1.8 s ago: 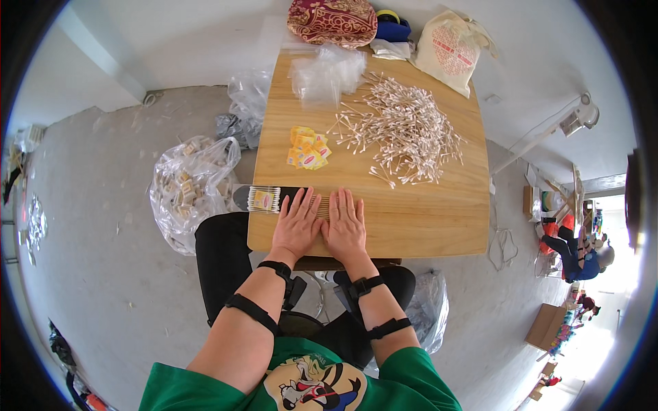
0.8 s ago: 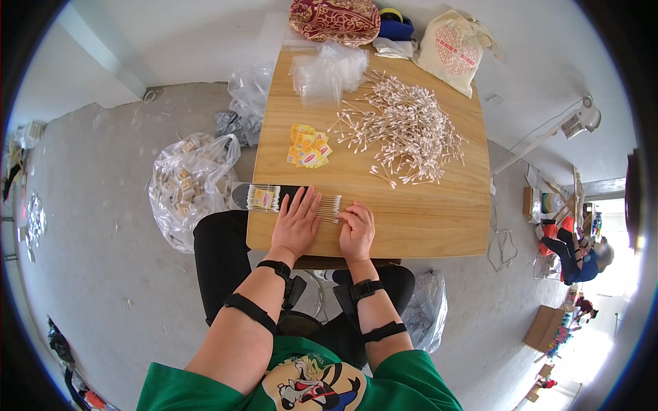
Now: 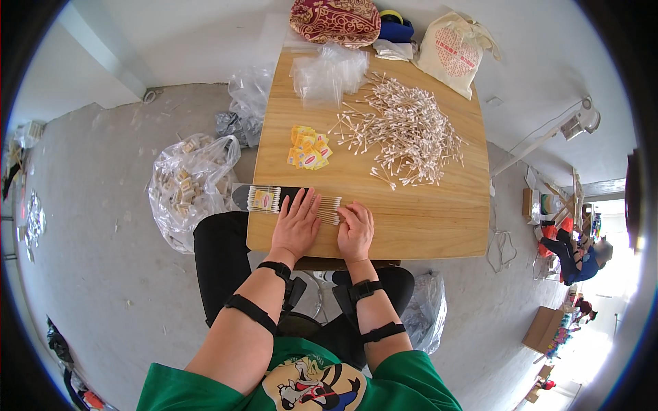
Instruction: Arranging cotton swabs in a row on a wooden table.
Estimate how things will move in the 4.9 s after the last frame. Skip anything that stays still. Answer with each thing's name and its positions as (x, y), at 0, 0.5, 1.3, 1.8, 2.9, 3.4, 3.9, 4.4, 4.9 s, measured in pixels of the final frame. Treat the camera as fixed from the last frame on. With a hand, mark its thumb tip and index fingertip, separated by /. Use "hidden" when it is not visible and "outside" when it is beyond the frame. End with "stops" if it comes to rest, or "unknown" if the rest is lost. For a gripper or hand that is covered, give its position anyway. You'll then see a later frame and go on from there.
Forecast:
row of cotton swabs: (328, 210) (328, 209) (326, 205) hidden (296, 202) (293, 202) (286, 202) (278, 201) (280, 201)
right hand: (346, 219)/(341, 211) (346, 218)/(342, 206) (327, 218)/(339, 193) unknown

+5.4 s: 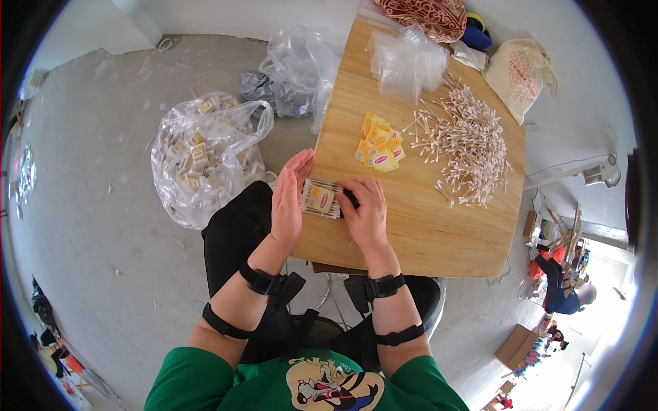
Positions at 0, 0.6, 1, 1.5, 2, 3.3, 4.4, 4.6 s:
clear swab packet with yellow label: (321, 198) (312, 195) (306, 194) (307, 194) (312, 197) (315, 199) stops
left hand: (287, 170)/(307, 153) (339, 219)/(335, 179) (330, 215)/(331, 177) (326, 210)/(331, 176) (324, 200)/(323, 166) (323, 198)/(324, 166) (323, 199)/(322, 166) (308, 183)/(307, 152)
right hand: (342, 196)/(344, 185) (367, 195)/(364, 188) (347, 202)/(342, 181) (348, 205)/(340, 184) (342, 197)/(342, 189) (336, 204)/(343, 189) (346, 212)/(352, 182) (346, 215)/(362, 185)

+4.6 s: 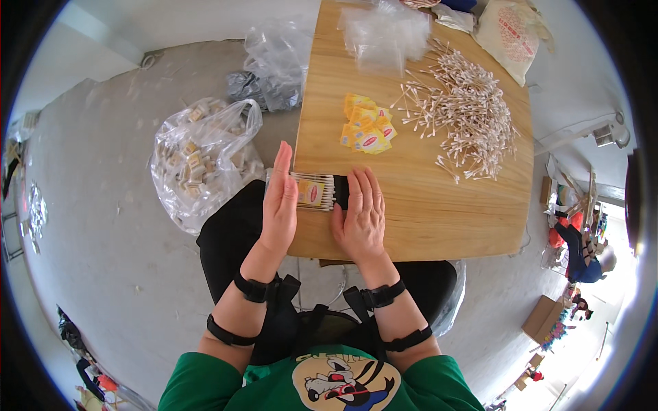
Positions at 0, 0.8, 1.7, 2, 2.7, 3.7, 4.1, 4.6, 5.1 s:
row of cotton swabs: hidden hidden hidden hidden hidden (393, 177) (387, 188) (389, 198) (390, 200)
left hand: (292, 178)/(288, 146) (272, 175)/(282, 146) (269, 171)/(283, 144) (269, 170)/(281, 145) (361, 196)/(358, 168) (380, 195)/(380, 168) (376, 202)/(380, 176) (377, 206)/(378, 176) (377, 209)/(380, 182)
right hand: (342, 205)/(353, 172) (342, 196)/(356, 166) (343, 181)/(362, 153) (333, 175)/(354, 151) (432, 180)/(442, 176) (406, 185)/(409, 178) (396, 194)/(396, 189) (434, 168)/(436, 164) (411, 139)/(416, 130)

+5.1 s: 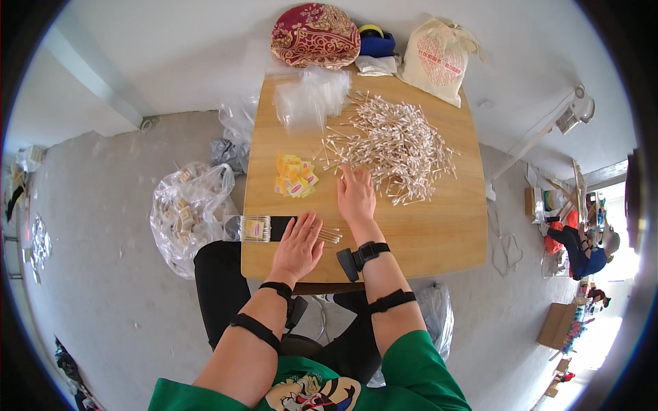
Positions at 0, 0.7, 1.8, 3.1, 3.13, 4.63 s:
right hand: (343, 182)/(346, 173) (362, 221)/(365, 220) (348, 223)/(348, 221) (356, 221)/(359, 221) (355, 222)/(358, 221) (356, 243)/(358, 244)

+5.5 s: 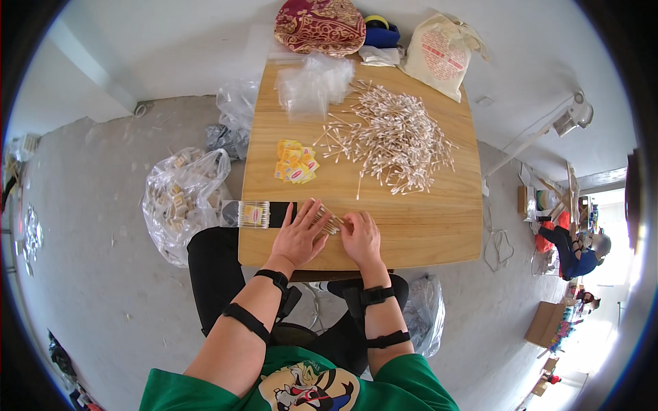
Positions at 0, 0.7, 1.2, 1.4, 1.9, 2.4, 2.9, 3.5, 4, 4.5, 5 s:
single cotton swab: (359, 187) (359, 187) (359, 187) (359, 187) (326, 194) (326, 206) hidden hidden hidden hidden hidden
single cotton swab: hidden hidden (350, 172) (350, 172) (350, 172) (350, 172) (350, 172) (343, 185) hidden hidden hidden
right hand: (343, 225)/(347, 220) (338, 217)/(341, 214) (347, 204)/(351, 203) (338, 213)/(341, 212) (340, 192)/(341, 186) (339, 213)/(341, 211) (338, 212)/(340, 211) (352, 194)/(353, 194) (340, 175)/(340, 164) (352, 195)/(352, 194) (333, 188)/(337, 187)

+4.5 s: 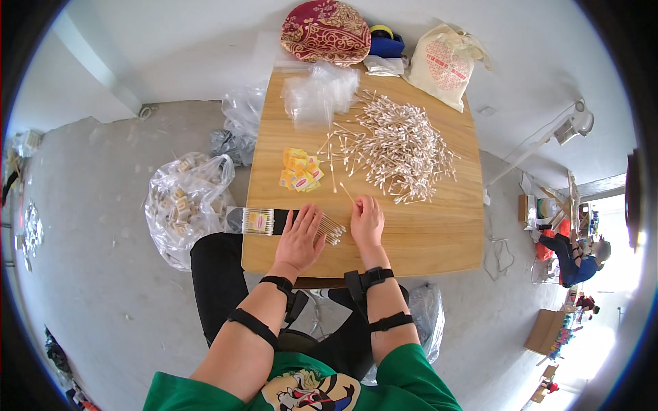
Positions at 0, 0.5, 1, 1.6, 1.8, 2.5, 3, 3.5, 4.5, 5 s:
single cotton swab: (333, 179) (333, 179) (336, 212) hidden hidden hidden hidden hidden hidden hidden
right hand: (356, 204)/(355, 203) (337, 197)/(341, 196) (352, 215)/(353, 214) (326, 238)/(349, 216) (326, 235)/(344, 214) (327, 233)/(337, 208) (347, 231)/(346, 222) (347, 235)/(343, 237) (349, 234)/(344, 231) (349, 232)/(344, 228)

